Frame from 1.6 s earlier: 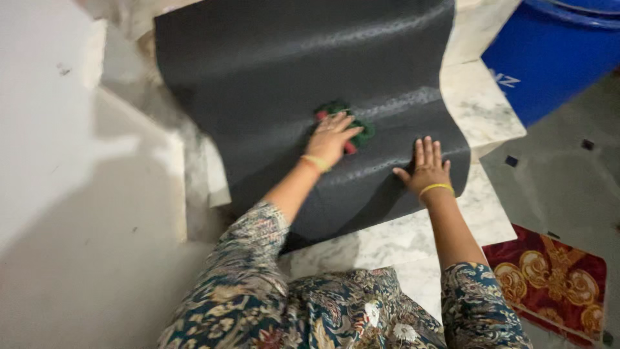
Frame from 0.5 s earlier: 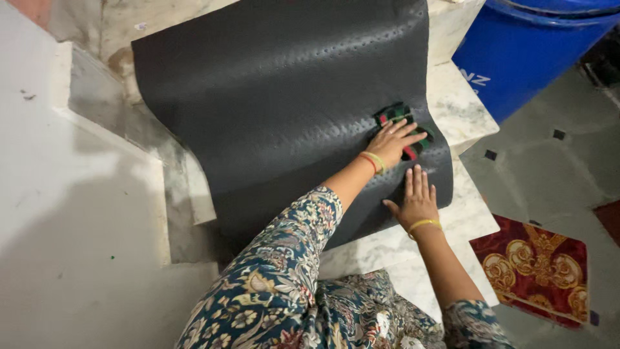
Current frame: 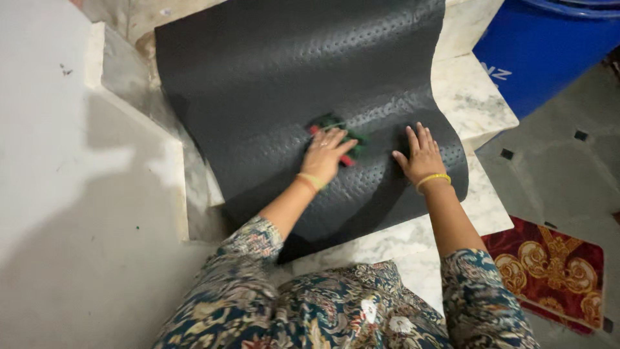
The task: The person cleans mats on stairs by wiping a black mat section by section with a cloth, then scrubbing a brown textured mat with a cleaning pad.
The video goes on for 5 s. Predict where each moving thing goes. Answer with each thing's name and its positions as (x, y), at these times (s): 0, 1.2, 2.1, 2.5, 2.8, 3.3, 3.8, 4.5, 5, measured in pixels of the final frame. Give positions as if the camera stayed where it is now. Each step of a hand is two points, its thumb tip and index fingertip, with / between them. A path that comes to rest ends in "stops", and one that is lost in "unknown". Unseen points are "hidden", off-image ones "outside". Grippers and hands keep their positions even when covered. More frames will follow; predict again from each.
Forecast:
black rubber-backed mat: (310, 121) (310, 121) (313, 145) (305, 112) (306, 114) (300, 112) (324, 128) (341, 145) (337, 137)
green and red checked cloth: (335, 139) (389, 92) (268, 116) (278, 123) (279, 121) (278, 120) (283, 131) (342, 127) (435, 99)
left hand: (334, 154)/(352, 141) (396, 113)/(410, 95) (288, 134)/(291, 106) (293, 143)/(299, 117) (294, 143)/(301, 118) (292, 139)/(298, 115) (296, 151)/(304, 129) (349, 149)/(366, 127) (438, 125)/(458, 109)
right hand: (395, 155)/(411, 129) (384, 167)/(404, 137) (389, 104)/(409, 82) (331, 52)/outside (332, 46)/(348, 2) (346, 49)/outside (377, 141)/(387, 116) (396, 153)/(428, 117) (392, 166)/(439, 131)

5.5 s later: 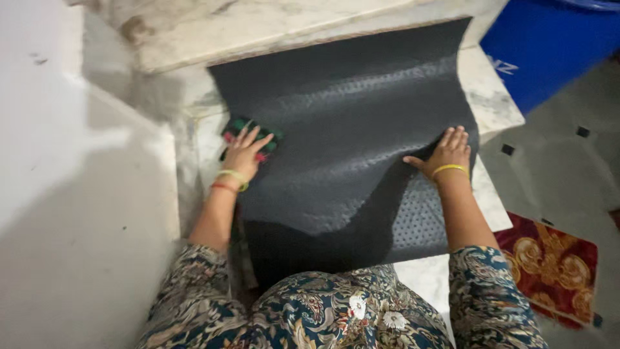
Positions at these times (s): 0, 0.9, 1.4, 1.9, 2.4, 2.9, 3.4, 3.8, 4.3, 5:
black rubber-backed mat: (354, 155) (340, 154) (347, 162) (345, 186) (336, 187) (328, 191) (345, 188) (346, 191) (332, 200) (345, 191)
green and red checked cloth: (252, 140) (435, 100) (292, 133) (288, 163) (366, 114) (399, 84) (223, 132) (316, 134) (406, 97) (238, 143)
left hand: (260, 157)/(275, 135) (434, 122)/(454, 106) (301, 154)/(311, 130) (300, 183)/(309, 157) (374, 136)/(395, 119) (404, 96)/(420, 82) (237, 144)/(243, 122) (333, 158)/(343, 135) (423, 114)/(436, 97) (256, 157)/(255, 131)
right hand: (403, 161)/(454, 127) (402, 169)/(450, 134) (415, 178)/(450, 133) (340, 170)/(343, 141) (389, 168)/(430, 125) (386, 175)/(433, 135) (399, 171)/(446, 132) (397, 174)/(444, 137) (393, 181)/(437, 142) (402, 178)/(409, 139)

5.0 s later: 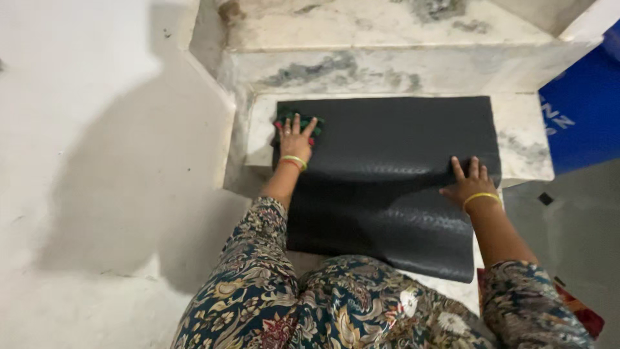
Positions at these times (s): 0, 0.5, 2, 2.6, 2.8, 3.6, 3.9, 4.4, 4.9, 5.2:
black rubber-backed mat: (383, 189) (384, 203) (382, 180) stops
green and red checked cloth: (297, 126) (395, 168) (500, 132) (294, 119) (373, 107) (302, 150) (400, 150) (305, 169) (458, 164) (386, 157)
left hand: (309, 142)/(315, 119) (392, 185)/(416, 161) (300, 147)/(291, 128) (279, 140)/(272, 118) (279, 139)/(272, 116) (280, 138)/(285, 123) (295, 147)/(281, 120) (296, 158)/(284, 128) (302, 156)/(285, 123) (300, 154)/(282, 123)
right hand: (439, 191)/(454, 156) (423, 202)/(436, 164) (480, 147)/(487, 127) (294, 146)/(285, 133) (367, 138)/(364, 116) (305, 176)/(289, 161) (399, 174)/(390, 156) (298, 187)/(291, 174) (446, 181)/(442, 171) (377, 173)/(379, 157)

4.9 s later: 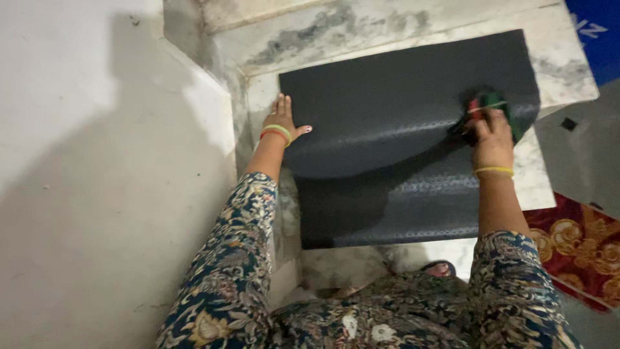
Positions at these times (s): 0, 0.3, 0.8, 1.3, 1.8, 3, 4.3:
green and red checked cloth: (487, 113) (403, 118) (400, 148) (423, 131) (397, 96) (490, 59) (316, 152)
left hand: (310, 129)/(284, 95) (307, 127)/(280, 96) (307, 127)/(279, 96) (306, 129)/(279, 97) (304, 128)/(278, 97) (281, 125)/(277, 106) (284, 126)/(282, 107)
right hand: (474, 134)/(469, 124) (394, 137)/(395, 119) (405, 157)/(394, 148) (411, 145)/(426, 132) (393, 127)/(391, 101) (474, 75)/(484, 56) (327, 163)/(317, 147)

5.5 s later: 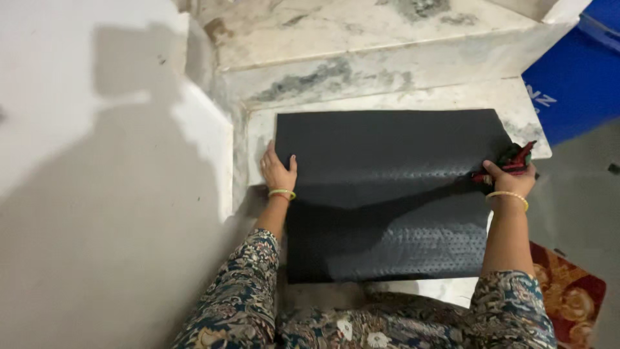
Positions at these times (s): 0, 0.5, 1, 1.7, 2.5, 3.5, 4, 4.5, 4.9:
black rubber-backed mat: (392, 194) (395, 156) (364, 99) stops
green and red checked cloth: (510, 164) (557, 120) (415, 52) (346, 64) (471, 119) (459, 129) (287, 184) (483, 157) (281, 174)
left hand: (297, 156)/(274, 140) (271, 99)/(257, 89) (305, 76)/(289, 31) (290, 65)/(295, 51) (293, 79)/(297, 51) (292, 77)/(297, 50) (293, 79)/(296, 53) (293, 79)/(291, 63) (294, 79)/(297, 51)
right hand: (485, 163)/(514, 155) (529, 120)/(574, 102) (434, 70)/(423, 37) (324, 94)/(336, 59) (453, 114)/(460, 97) (441, 143)/(445, 128) (293, 207)/(277, 198) (465, 170)/(470, 155) (291, 193)/(274, 185)

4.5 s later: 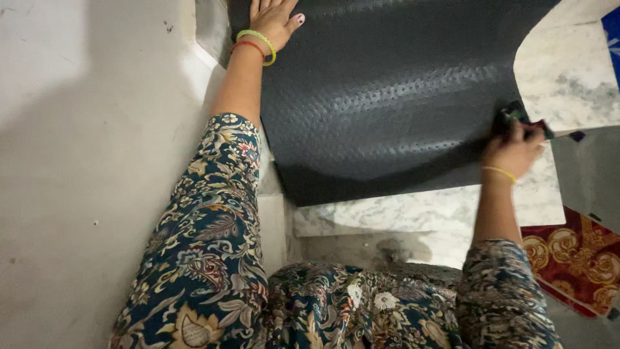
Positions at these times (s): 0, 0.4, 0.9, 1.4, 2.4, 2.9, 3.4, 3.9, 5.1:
green and red checked cloth: (521, 123) (285, 137) (443, 56) (274, 77) (298, 35) (390, 48) (386, 76) (450, 90) (505, 122)
left hand: (300, 17)/outside (302, 17)/outside (297, 17)/outside (298, 15)/outside (303, 5)/outside (302, 31)/outside (304, 27)/outside (302, 26)/outside (304, 19)/outside
right hand: (496, 137)/(506, 120) (296, 159)/(277, 148) (434, 69)/(441, 44) (282, 90)/(270, 72) (300, 65)/(297, 35) (400, 70)/(390, 52) (365, 99)/(383, 74) (432, 119)/(447, 98) (478, 137)/(489, 117)

